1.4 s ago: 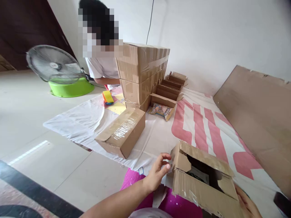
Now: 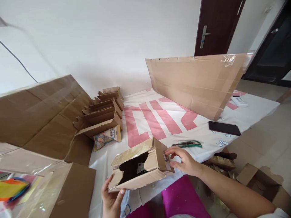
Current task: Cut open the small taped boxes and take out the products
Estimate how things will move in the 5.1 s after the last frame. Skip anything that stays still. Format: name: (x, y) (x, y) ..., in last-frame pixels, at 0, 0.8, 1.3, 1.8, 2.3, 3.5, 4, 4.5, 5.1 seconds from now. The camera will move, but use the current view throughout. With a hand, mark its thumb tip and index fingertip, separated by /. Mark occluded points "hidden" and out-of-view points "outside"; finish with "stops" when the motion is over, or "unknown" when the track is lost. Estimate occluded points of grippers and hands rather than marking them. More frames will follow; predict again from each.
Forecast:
open small cardboard box: (140, 165) (137, 166) (144, 166) (148, 164) (154, 165) (153, 162) (150, 158) (149, 159) (147, 159)
left hand: (123, 186)/(110, 176) (120, 187)/(108, 177) (130, 187)/(118, 176) (134, 187)/(123, 174) (134, 192)/(128, 180) (130, 188)/(131, 178) (127, 176)/(131, 181) (128, 174)/(132, 177) (127, 174)/(132, 177)
right hand: (170, 166)/(166, 155) (166, 156)/(162, 158) (213, 138)/(210, 138) (221, 146)/(216, 146) (196, 146)/(191, 142) (165, 143)/(158, 136) (166, 143)/(159, 144) (148, 152)/(148, 154) (149, 155)/(150, 161)

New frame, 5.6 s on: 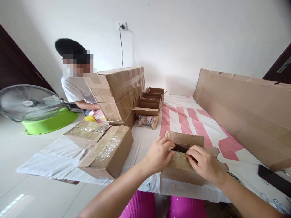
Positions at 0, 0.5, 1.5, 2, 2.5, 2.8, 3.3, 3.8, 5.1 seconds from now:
left hand: (172, 153)/(176, 149) (182, 155)/(181, 155) (182, 155)/(182, 154) (183, 155)/(181, 153) (180, 154)/(180, 153) (181, 153)/(181, 153) (181, 155)/(178, 155) (181, 155)/(180, 155) (190, 169)/(187, 161)
right hand: (190, 153)/(187, 157) (189, 152)/(185, 153) (187, 155)/(185, 153) (184, 155)/(183, 158) (192, 161)/(192, 167) (189, 158)/(183, 155) (196, 161)/(193, 165) (205, 162)/(199, 164) (203, 160)/(195, 162)

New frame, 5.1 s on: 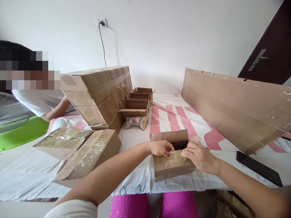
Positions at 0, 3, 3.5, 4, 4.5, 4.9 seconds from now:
open small cardboard box: (172, 157) (176, 164) stops
left hand: (176, 165)/(173, 157) (152, 151)/(158, 154) (149, 153)/(157, 155) (151, 152)/(157, 155) stops

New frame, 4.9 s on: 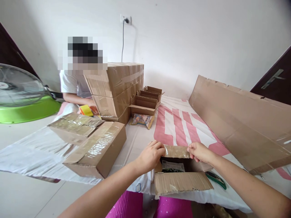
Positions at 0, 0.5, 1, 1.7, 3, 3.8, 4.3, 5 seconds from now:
left hand: (158, 153)/(163, 157) (164, 157)/(172, 156) (166, 157)/(172, 157) (167, 158)/(174, 159) (165, 157)/(173, 156) (166, 154)/(170, 156) (162, 158)/(169, 148) (163, 157)/(169, 154)
right hand: (188, 150)/(188, 154) (188, 153)/(187, 155) (188, 155)/(187, 149) (177, 152)/(178, 151) (181, 147)/(180, 150) (207, 137)/(207, 137) (208, 193)/(206, 192) (222, 161)/(224, 162)

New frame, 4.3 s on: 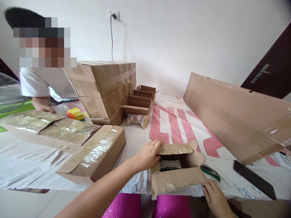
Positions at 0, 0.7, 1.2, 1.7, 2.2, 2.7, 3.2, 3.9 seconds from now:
open small cardboard box: (178, 168) (178, 168) (178, 169) (177, 168) (176, 166) (175, 165) (172, 162) (139, 123)
green and white drink carton: (170, 165) (170, 165) (170, 165) (170, 165) (170, 165) (170, 165) (164, 163) (185, 147)
left hand: (157, 157)/(164, 146) (157, 156)/(163, 152) (157, 156)/(163, 153) (156, 154)/(159, 144) (161, 139)/(161, 139) (146, 166)/(147, 165) (162, 177)/(161, 172) (133, 124)/(133, 120)
right hand: (204, 186)/(202, 186) (215, 155)/(217, 156) (181, 156)/(176, 148) (185, 151)/(181, 144) (192, 150)/(185, 147) (183, 156)/(178, 160) (171, 164)/(169, 162) (188, 155)/(186, 145)

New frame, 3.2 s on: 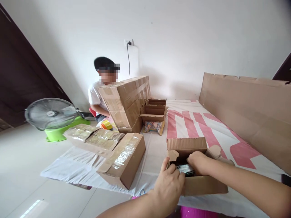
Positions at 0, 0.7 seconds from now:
open small cardboard box: (193, 170) (156, 130)
green and white drink carton: (185, 170) (207, 154)
left hand: (183, 184)/(182, 179) (151, 131)/(150, 127)
right hand: (193, 172)/(190, 169) (211, 163)/(207, 151)

